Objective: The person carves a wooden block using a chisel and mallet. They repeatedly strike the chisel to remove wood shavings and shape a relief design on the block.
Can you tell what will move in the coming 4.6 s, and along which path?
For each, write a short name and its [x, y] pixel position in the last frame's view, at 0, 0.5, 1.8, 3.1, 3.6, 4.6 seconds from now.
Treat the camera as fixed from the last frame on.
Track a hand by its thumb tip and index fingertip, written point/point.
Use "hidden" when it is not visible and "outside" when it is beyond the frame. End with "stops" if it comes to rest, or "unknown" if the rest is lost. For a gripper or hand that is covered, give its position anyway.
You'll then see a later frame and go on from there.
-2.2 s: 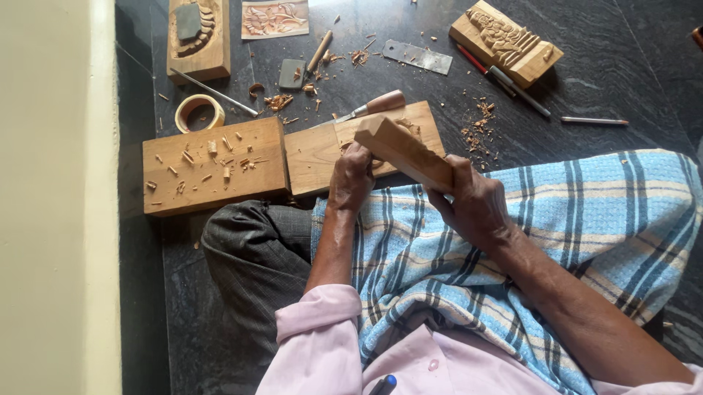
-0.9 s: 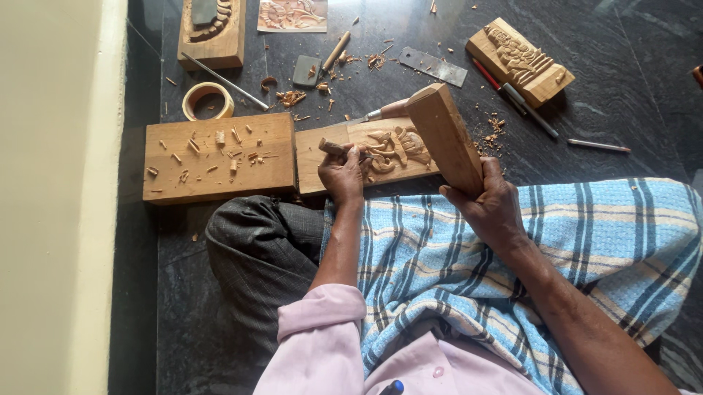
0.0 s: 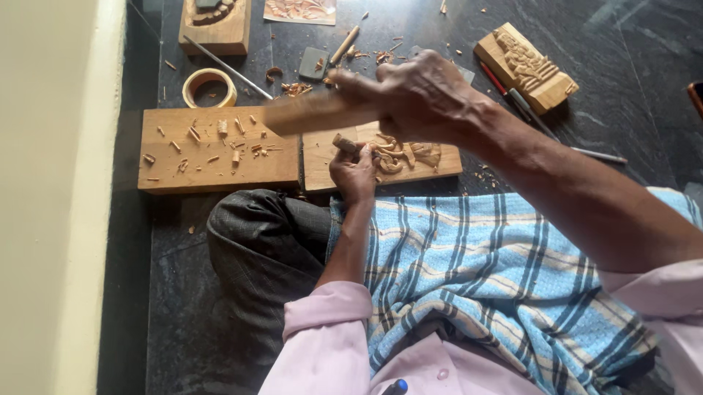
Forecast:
wooden block mallet: [330, 111] [339, 135] [324, 113] [328, 113] [337, 121] [336, 123]
left hand: [368, 147]/[367, 141] [373, 150]/[369, 144] [374, 149]/[372, 146] [373, 148]/[371, 145] [376, 147]/[373, 143] [383, 145]/[379, 142]
right hand: [366, 98]/[331, 76] [359, 107]/[337, 105] [351, 103]/[331, 87] [355, 107]/[335, 90] [364, 107]/[340, 92] [358, 107]/[336, 93]

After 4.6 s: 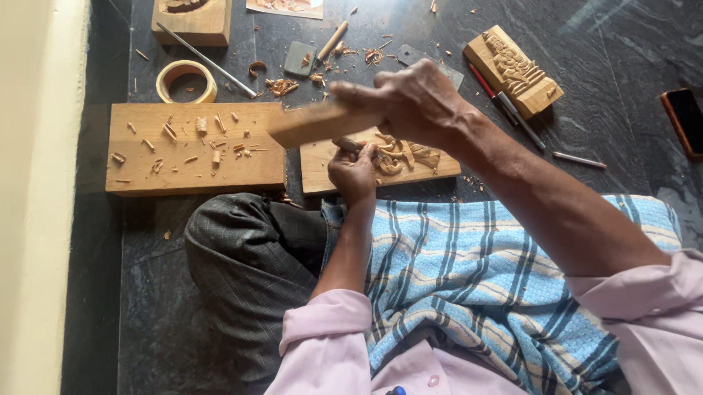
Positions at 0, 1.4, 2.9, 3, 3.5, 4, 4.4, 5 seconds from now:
wooden block mallet: [330, 121] [340, 113] [364, 64] [371, 56] [373, 64] [356, 104] [350, 79] [378, 75]
slim carving chisel: [350, 146] [356, 145] [346, 143] [348, 143] [356, 140] [360, 138] stops
left hand: [371, 143]/[367, 140] [377, 146]/[373, 144] [372, 138]/[368, 135] [370, 141]/[366, 137] [376, 146]/[373, 142] [380, 144]/[378, 142] [384, 144]/[381, 142] [384, 141]/[384, 137]
right hand: [353, 105]/[330, 89] [363, 92]/[342, 86] [380, 97]/[381, 38] [388, 102]/[397, 27] [390, 107]/[392, 34] [383, 96]/[374, 84] [381, 101]/[367, 63] [390, 120]/[399, 52]

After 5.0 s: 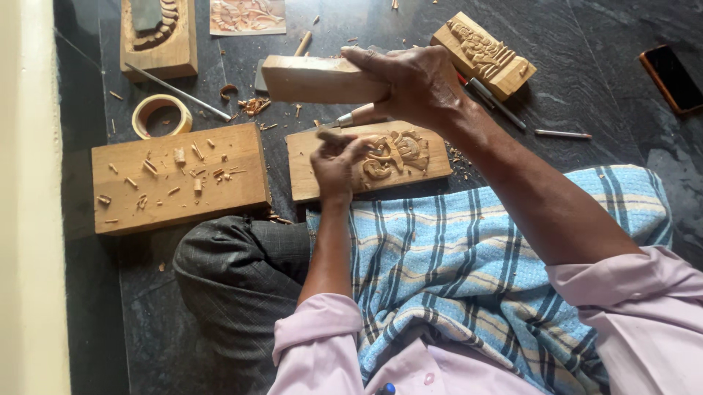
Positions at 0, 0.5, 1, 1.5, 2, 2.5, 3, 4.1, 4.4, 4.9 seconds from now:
wooden block mallet: [330, 80] [336, 113] [323, 96] [322, 100] [348, 116] [424, 132] [405, 115] [418, 115] [409, 122] [407, 125]
slim carving chisel: [336, 139] [345, 141] [343, 138] [347, 138] [355, 145] [299, 129] [259, 129] [310, 120] [305, 120] [303, 123]
wooden plank with floral relief: [369, 160] [369, 160] [369, 160] [369, 160] [369, 160] [371, 167] [343, 164] stops
left hand: [357, 141]/[357, 137] [363, 145]/[363, 142] [359, 146]/[358, 140] [365, 146]/[360, 141] [368, 148]/[369, 149] [313, 126]/[310, 121] [279, 131]/[270, 122] [331, 129]/[330, 122] [325, 128]/[320, 125] [320, 129]/[317, 126]
right hand: [351, 121]/[345, 55] [361, 103]/[348, 88] [344, 109]/[331, 72] [347, 93]/[332, 77] [376, 103]/[358, 81] [426, 172]/[438, 160] [401, 157]/[420, 143] [417, 152]/[427, 152] [408, 158]/[417, 155] [405, 160]/[417, 163]

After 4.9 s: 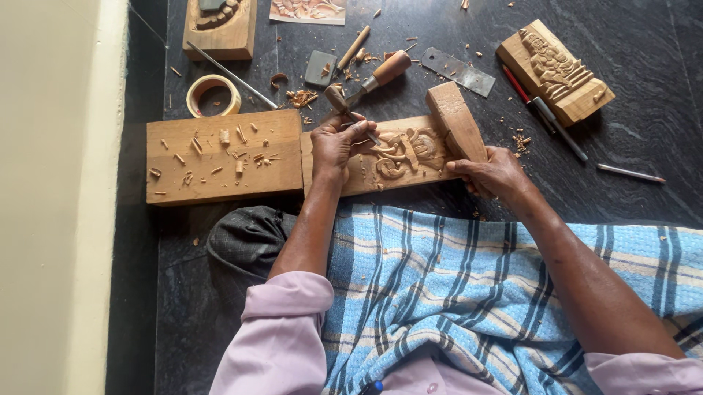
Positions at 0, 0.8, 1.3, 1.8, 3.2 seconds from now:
wooden block mallet: [459, 126] [459, 125] [457, 124] [458, 102] [415, 53]
slim carving chisel: [349, 114] [369, 115] [377, 124] [380, 123] [383, 122]
left hand: [365, 122]/[363, 118] [384, 130]/[383, 125] [387, 137]/[387, 132] stops
right hand: [450, 164]/[463, 168] [451, 164]/[465, 167] [450, 163]/[465, 167] [459, 152]/[475, 140] [448, 88]/[443, 40]

